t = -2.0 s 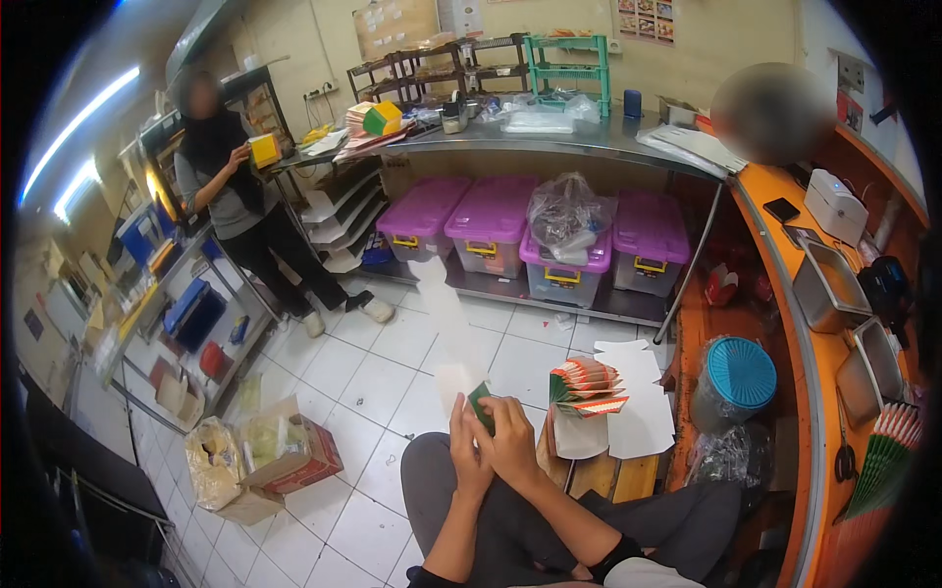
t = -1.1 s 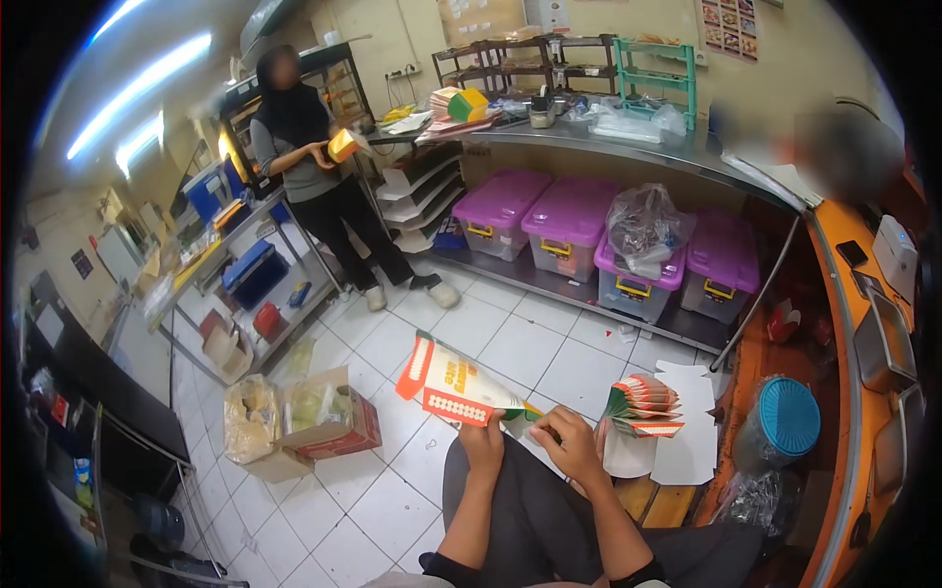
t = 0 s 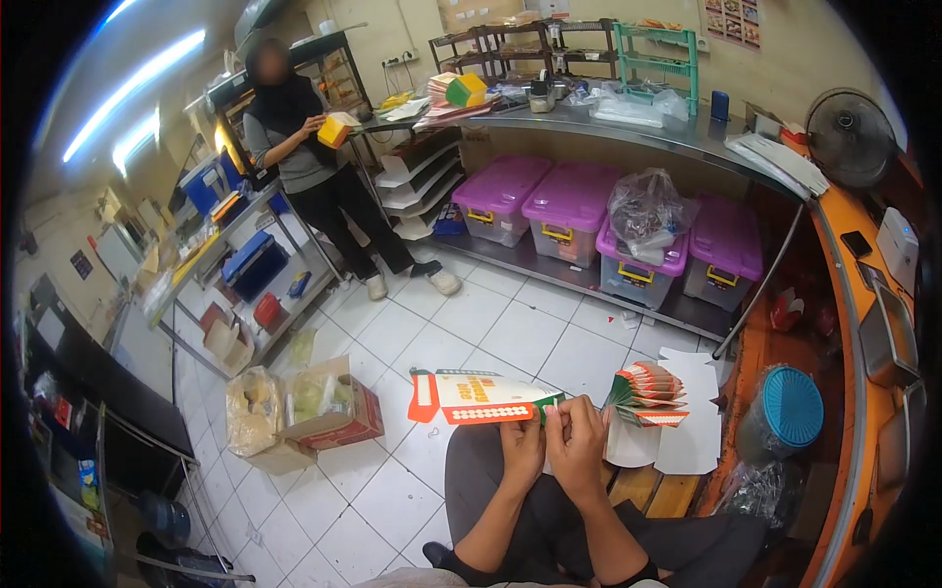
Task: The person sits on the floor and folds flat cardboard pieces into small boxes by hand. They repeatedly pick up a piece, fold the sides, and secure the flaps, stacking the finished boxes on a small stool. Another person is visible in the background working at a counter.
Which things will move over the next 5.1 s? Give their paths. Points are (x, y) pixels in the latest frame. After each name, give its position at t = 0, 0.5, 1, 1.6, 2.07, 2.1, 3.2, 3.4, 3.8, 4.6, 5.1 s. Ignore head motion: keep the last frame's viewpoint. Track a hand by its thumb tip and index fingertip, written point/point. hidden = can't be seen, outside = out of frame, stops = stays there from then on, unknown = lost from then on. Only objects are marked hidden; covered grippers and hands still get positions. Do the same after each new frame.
printed cardboard food box: (493, 401) (488, 426) (492, 399) (451, 391) (448, 383) (446, 376) (579, 469) (551, 402) (516, 353) (508, 372) (521, 366)
left hand: (533, 405)/(536, 399) (546, 428)/(538, 416) (509, 434)/(508, 410) (485, 431)/(481, 409) (476, 419)/(470, 399) (480, 420)/(474, 400) (521, 449)/(510, 445) (513, 426)/(500, 418) (495, 386)/(485, 390) (493, 389)/(487, 395) (497, 388)/(491, 388)
right hand: (552, 410)/(561, 418) (553, 423)/(563, 424) (553, 404)/(568, 388) (512, 434)/(525, 399) (510, 448)/(516, 434) (512, 445)/(519, 432) (538, 419)/(543, 410) (546, 399)/(554, 388) (510, 381)/(518, 379) (498, 392)/(499, 397) (504, 387)/(500, 388)

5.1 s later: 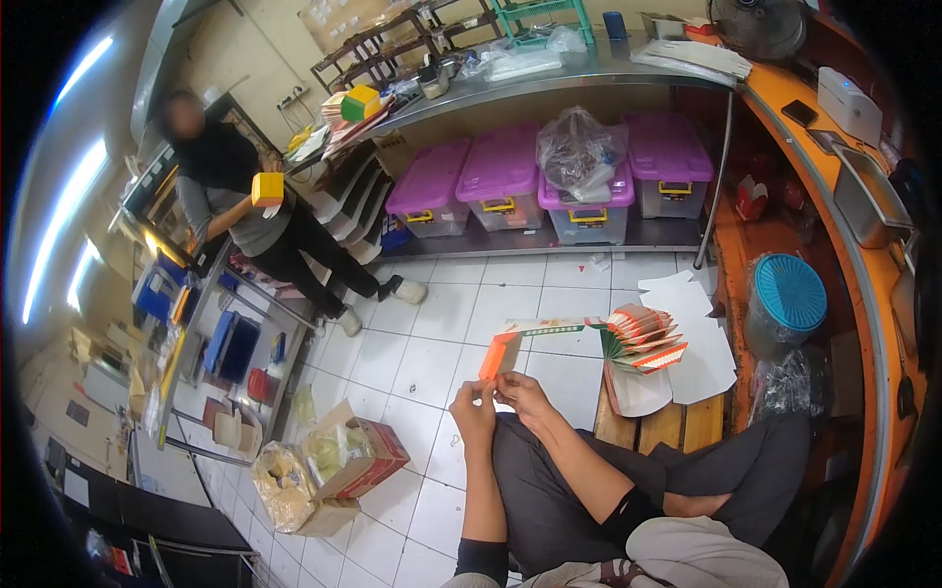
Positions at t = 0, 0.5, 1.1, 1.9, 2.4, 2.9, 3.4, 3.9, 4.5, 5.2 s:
printed cardboard food box: (505, 353) (508, 352) (510, 353) (514, 344) (514, 353) (517, 405) (539, 400) (545, 410) (537, 419) (539, 437)
left hand: (490, 383)/(485, 385) (486, 383)/(481, 388) (481, 385)/(479, 392) (489, 390)/(485, 396) (496, 398)/(485, 406) (504, 431)/(470, 420) (517, 466)/(514, 439) (530, 462)/(515, 452) (487, 458)/(494, 461) (501, 455)/(497, 453)
right hand: (497, 380)/(494, 381) (496, 379)/(494, 381) (492, 385)/(493, 385) (494, 385)/(487, 381) (494, 397)/(488, 396) (501, 441)/(499, 430) (495, 418)/(508, 404) (518, 412)/(518, 413) (514, 440)/(514, 440) (516, 442)/(509, 443)

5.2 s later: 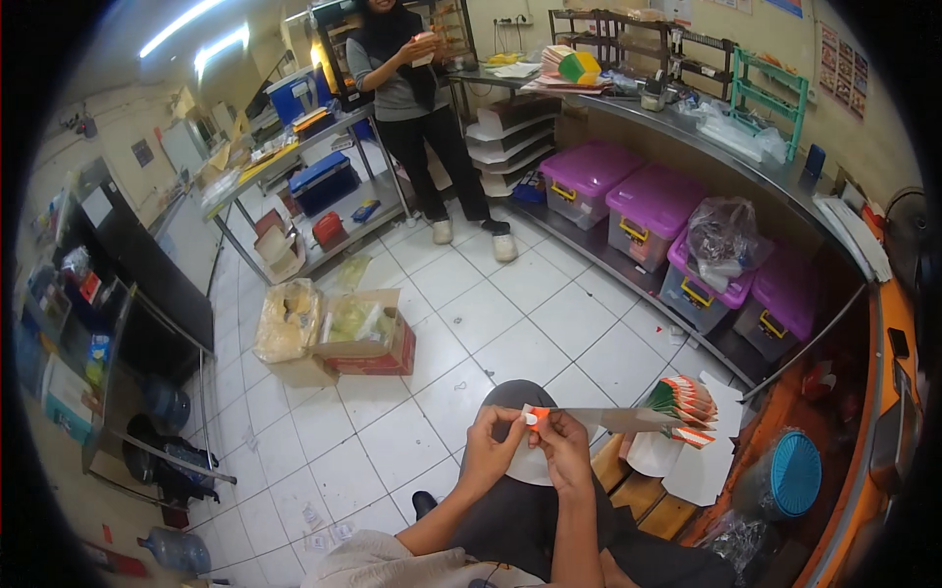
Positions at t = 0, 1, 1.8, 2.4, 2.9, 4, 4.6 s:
printed cardboard food box: (559, 426) (611, 441) (521, 446) (569, 479) (524, 486) (521, 502) (550, 518)
left hand: (521, 419)/(518, 416) (562, 431)/(559, 428) (482, 431)/(480, 415) (524, 486)/(532, 437) (528, 460)/(507, 446) (538, 470)/(533, 460) (541, 441)/(552, 428)
right hand: (540, 418)/(532, 414) (565, 433)/(564, 417) (553, 464)/(595, 442) (615, 449)/(603, 434) (579, 445)/(568, 446) (531, 502)/(537, 497) (570, 479)/(574, 484)

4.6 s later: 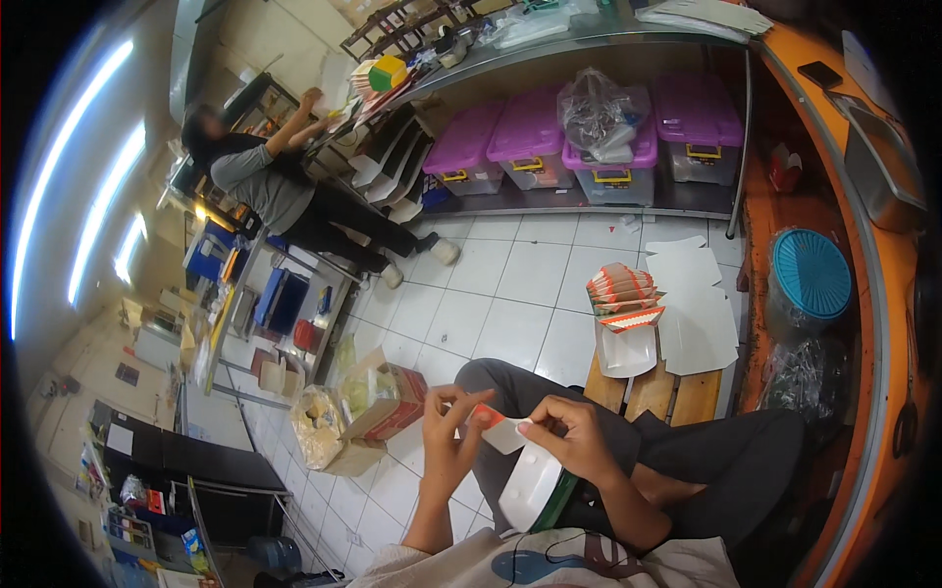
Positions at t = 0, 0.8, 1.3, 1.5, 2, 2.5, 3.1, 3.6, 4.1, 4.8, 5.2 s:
printed cardboard food box: (527, 470) (518, 441) (530, 439) (530, 439) (532, 442) (533, 444) (539, 448) (535, 451) (526, 436) (524, 401) (542, 410)
left hand: (480, 410)/(481, 394) (518, 409)/(512, 415) (529, 397)/(528, 401) (531, 397)/(526, 401) (537, 405)/(530, 410) (544, 413)/(531, 409) (549, 416)/(540, 408) (541, 419)/(533, 405) (540, 423)/(541, 411) (538, 415)/(538, 400) (546, 417)/(546, 402)
right hand: (522, 428)/(532, 431) (531, 407)/(543, 406) (545, 400)/(554, 401) (541, 401)/(550, 403) (552, 403)/(560, 408) (546, 408)/(551, 412) (558, 411)/(569, 419) (550, 420)/(562, 426) (542, 423)/(554, 427) (536, 418)/(554, 414) (545, 413)/(567, 402)

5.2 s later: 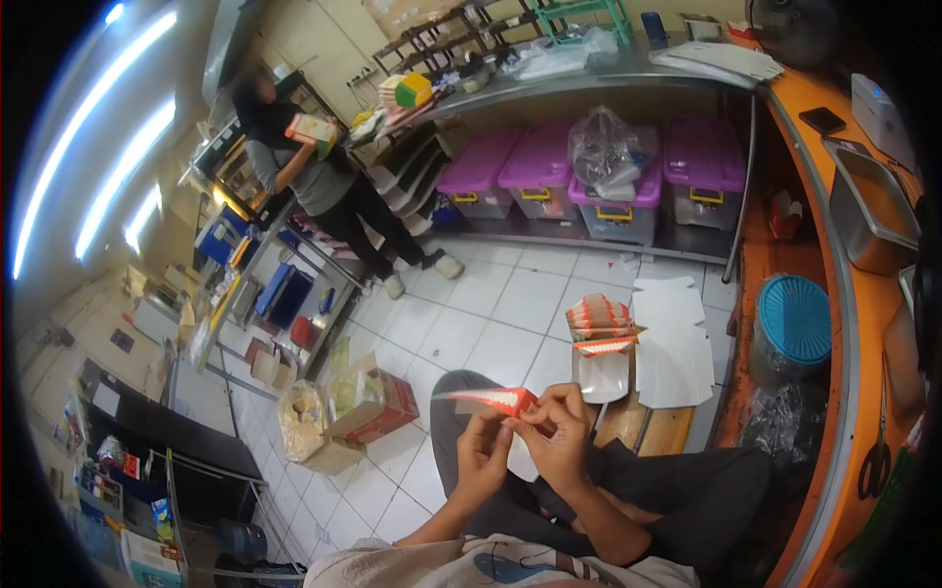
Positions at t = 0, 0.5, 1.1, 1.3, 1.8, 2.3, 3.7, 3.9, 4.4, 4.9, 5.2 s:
printed cardboard food box: (508, 419) (479, 453) (455, 477) (451, 490) (459, 491) (470, 480) (476, 425) (479, 428) (490, 434) (495, 434) (482, 420)
left hand: (511, 426)/(513, 412) (468, 419)/(456, 368) (470, 439)/(476, 415) (463, 437)/(474, 437) (470, 440)/(475, 436) (477, 419)/(477, 419) (440, 389)/(445, 398) (455, 391)/(459, 397) (485, 398)/(481, 397) (488, 403)/(475, 388) (458, 391)/(458, 383)
right hand: (510, 422)/(532, 414) (518, 427)/(526, 403) (510, 440)/(500, 421) (516, 447)/(499, 439) (514, 439)/(499, 440) (512, 427)/(511, 415) (462, 383)/(461, 380) (474, 387)/(476, 377) (497, 394)/(497, 380) (489, 401)/(485, 385) (497, 401)/(487, 395)

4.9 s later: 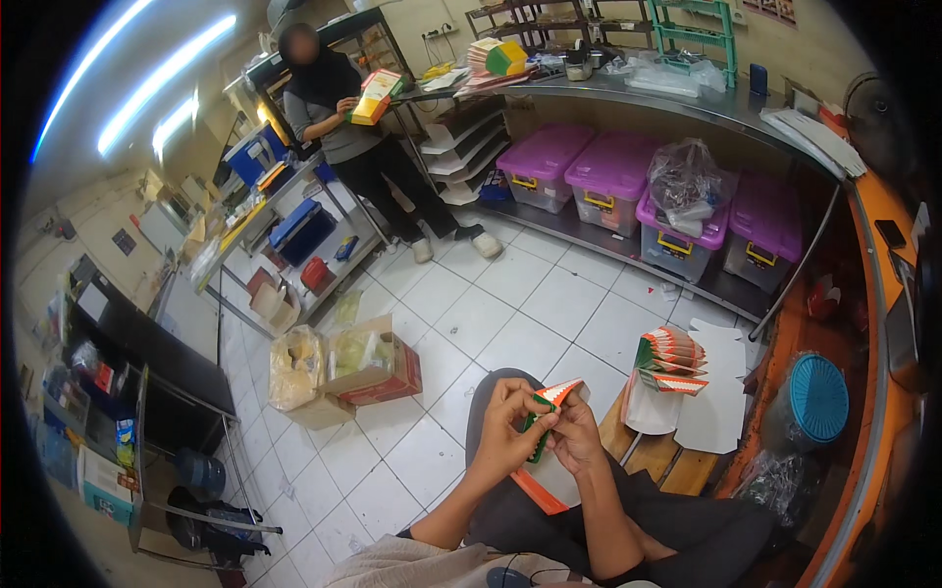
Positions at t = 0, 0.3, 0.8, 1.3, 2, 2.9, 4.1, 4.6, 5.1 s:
printed cardboard food box: (551, 448) (541, 432) (482, 387) (606, 501) (677, 435) (654, 402) (656, 391) (678, 406) (678, 406)
flat printed cardboard box blank: (715, 387) (715, 387) (715, 387) (715, 387) (715, 387) (715, 387) (792, 359) (788, 334) (511, 358)
left hand: (554, 415)/(543, 396) (521, 395)/(520, 385) (435, 364)/(429, 349) (601, 464)/(607, 451) (667, 383)/(671, 318) (650, 382)/(661, 356) (647, 362)/(647, 336) (602, 429)/(580, 336) (501, 436)/(514, 433)
right hand: (550, 411)/(547, 393) (567, 417)/(551, 406) (563, 497)/(586, 468) (611, 471)/(636, 449) (686, 413)/(699, 411) (657, 395)/(674, 387) (789, 428)/(786, 426) (711, 462)/(710, 457) (582, 421)/(613, 400)

